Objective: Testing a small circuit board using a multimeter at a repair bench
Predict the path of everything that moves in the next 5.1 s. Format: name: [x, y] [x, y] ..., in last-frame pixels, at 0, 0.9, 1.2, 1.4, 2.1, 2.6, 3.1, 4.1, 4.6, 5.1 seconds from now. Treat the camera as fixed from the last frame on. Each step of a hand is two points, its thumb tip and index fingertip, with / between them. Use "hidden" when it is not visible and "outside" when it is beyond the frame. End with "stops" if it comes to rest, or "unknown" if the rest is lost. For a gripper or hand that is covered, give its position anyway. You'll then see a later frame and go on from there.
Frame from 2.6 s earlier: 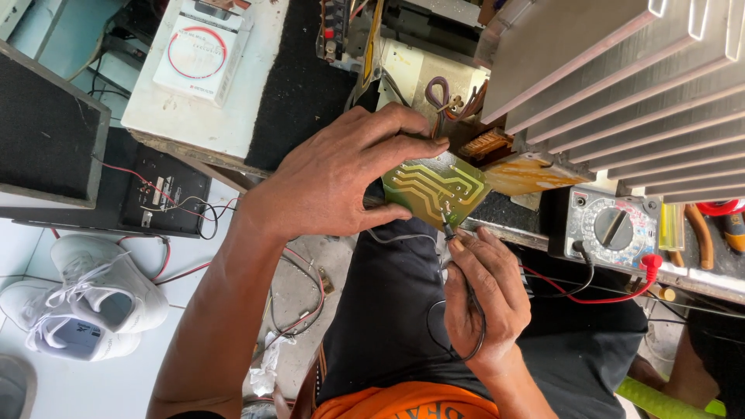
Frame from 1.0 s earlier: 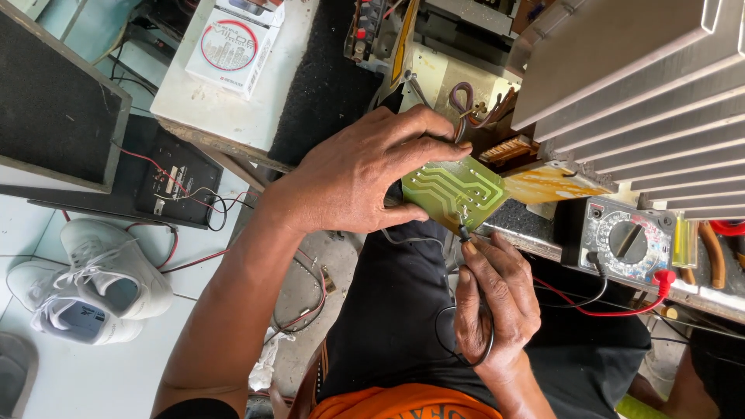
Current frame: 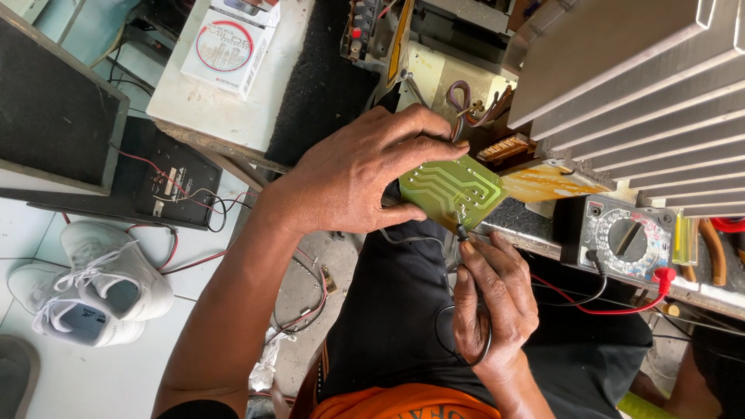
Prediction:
black multimeter probe: [468, 253] [469, 251] [468, 250] [468, 251] [468, 251] [467, 251] [468, 252] [468, 251] [473, 254] [512, 261]
left hand: [419, 217]/[461, 148] [420, 219]/[460, 149] [420, 218]/[460, 151] [420, 218]/[460, 151] [419, 219]/[462, 149] [421, 218]/[461, 149] [420, 219]/[460, 149] [420, 220]/[460, 148] [425, 218]/[471, 149] [449, 216]/[485, 174]
right hand: [466, 273]/[467, 252] [464, 273]/[466, 250] [464, 272]/[465, 251] [464, 272]/[465, 251] [464, 273]/[465, 252] [464, 273]/[466, 252] [463, 272]/[466, 253] [463, 273]/[465, 253] [469, 275]/[467, 255] [513, 287]/[509, 259]

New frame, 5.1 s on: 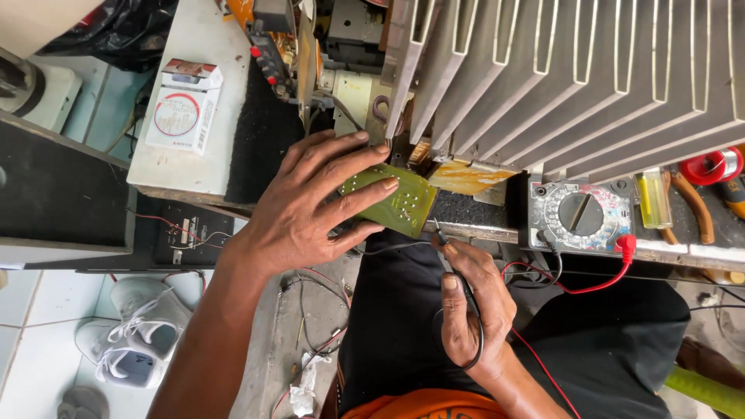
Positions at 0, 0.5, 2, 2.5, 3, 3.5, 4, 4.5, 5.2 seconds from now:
small green and orange circuit board: [388, 199] [367, 199] [277, 136] [272, 135] [272, 137] [274, 144] [273, 148] [279, 154] [281, 158]
black multimeter probe: [448, 256] [454, 268] [312, 194] [299, 195] [322, 200] [347, 213] [345, 215] [354, 211] [362, 209]
left hand: [390, 223]/[394, 181] [373, 216]/[371, 208] [275, 183]/[250, 135] [273, 182]/[256, 140] [267, 179]/[250, 133] [273, 187]/[256, 147] [276, 193]/[257, 153] [280, 200]/[261, 165] [283, 200]/[264, 189]
right hand: [451, 281]/[448, 254] [454, 285]/[450, 262] [315, 213]/[311, 196] [305, 220]/[297, 200] [327, 224]/[321, 206] [350, 231]/[346, 219] [346, 233]/[343, 220] [358, 235]/[354, 216] [365, 228]/[365, 210]

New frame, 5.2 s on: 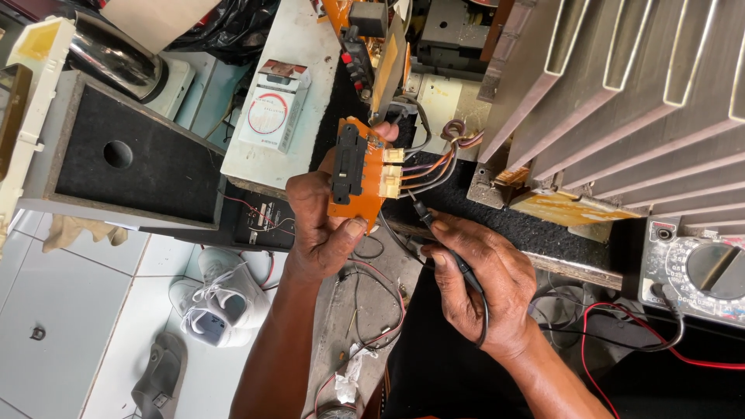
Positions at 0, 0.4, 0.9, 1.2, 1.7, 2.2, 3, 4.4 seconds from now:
small green and orange circuit board: [361, 173] [365, 176] [370, 181] [415, 206] [461, 222] [471, 218] stops
black multimeter probe: [438, 233] [440, 224] [442, 219] [479, 245] [499, 316] [494, 285] [499, 276] [538, 266]
left hand: [358, 218]/[340, 203] [364, 223]/[365, 207] [367, 228]/[358, 198] [405, 244]/[402, 224] [459, 255]/[451, 178] [463, 241]/[451, 210] [464, 242]/[450, 204] [461, 247]/[449, 200]
right hand: [439, 254]/[440, 234] [438, 247]/[443, 225] [441, 241]/[444, 214] [496, 278]/[497, 249] [491, 332]/[503, 320] [487, 297]/[493, 288] [492, 289]/[498, 277] [527, 298]/[534, 274]

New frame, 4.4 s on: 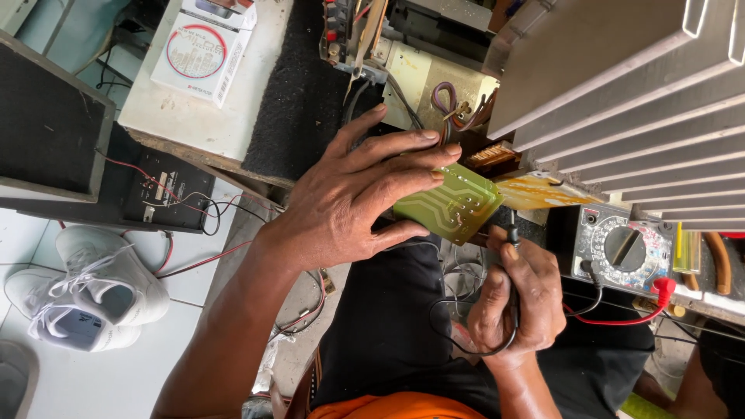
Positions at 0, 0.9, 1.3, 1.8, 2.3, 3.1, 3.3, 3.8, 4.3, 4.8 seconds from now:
small green and orange circuit board: [448, 201] [446, 201] [445, 203] [445, 202] [448, 202] [443, 202] [442, 200] [443, 202] [439, 196] [404, 139]
black multimeter probe: [512, 247] [496, 260] [481, 265] [474, 262] [475, 260] [472, 260] [471, 260] [480, 265] [500, 268] [501, 261]
left hand: [431, 228]/[437, 177] [422, 223]/[428, 204] [424, 221]/[423, 202] [425, 225]/[428, 200] [430, 221]/[438, 194] [421, 230]/[443, 178] [419, 229]/[443, 177] [418, 228]/[443, 182] [428, 221]/[442, 185] [382, 201]/[379, 147]
right hand: [501, 277]/[507, 255] [485, 273]/[488, 257] [480, 289]/[482, 259] [469, 279]/[474, 264] [472, 280]/[474, 266] [469, 282]/[470, 263] [467, 281]/[469, 262] [479, 290]/[482, 269] [500, 302]/[501, 274] [501, 294]/[501, 268]

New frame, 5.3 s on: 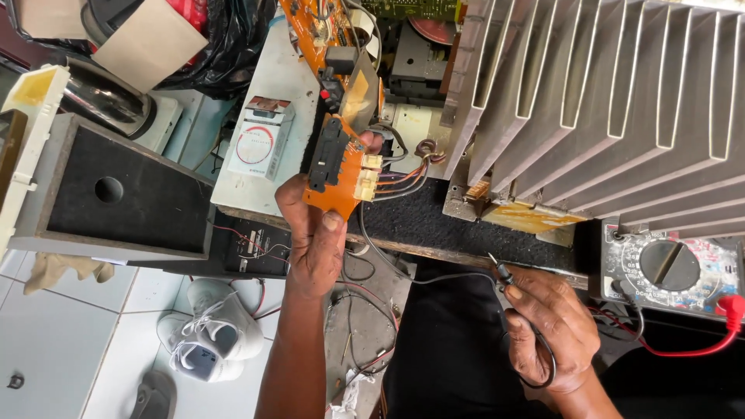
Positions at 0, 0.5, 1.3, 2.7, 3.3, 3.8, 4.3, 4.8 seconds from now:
small green and orange circuit board: [341, 169] [330, 162] [334, 168] [394, 207] [387, 197] [421, 228] [424, 230] [421, 219]
black multimeter probe: [512, 289] [508, 289] [507, 290] [450, 272] [420, 252] [464, 282] [460, 283] [459, 277]
left hand: [337, 216]/[325, 177] [325, 204]/[310, 161] [326, 211]/[317, 174] [380, 247]/[345, 187] [369, 240]/[343, 183] [405, 266]/[360, 193] [416, 267]/[372, 208] [411, 261]/[375, 214]
right hand: [516, 319]/[510, 295] [515, 317]/[510, 295] [513, 316]/[507, 296] [445, 296]/[439, 275] [417, 268]/[408, 243] [430, 264]/[423, 257] [429, 265]/[423, 249] [435, 267]/[427, 260]

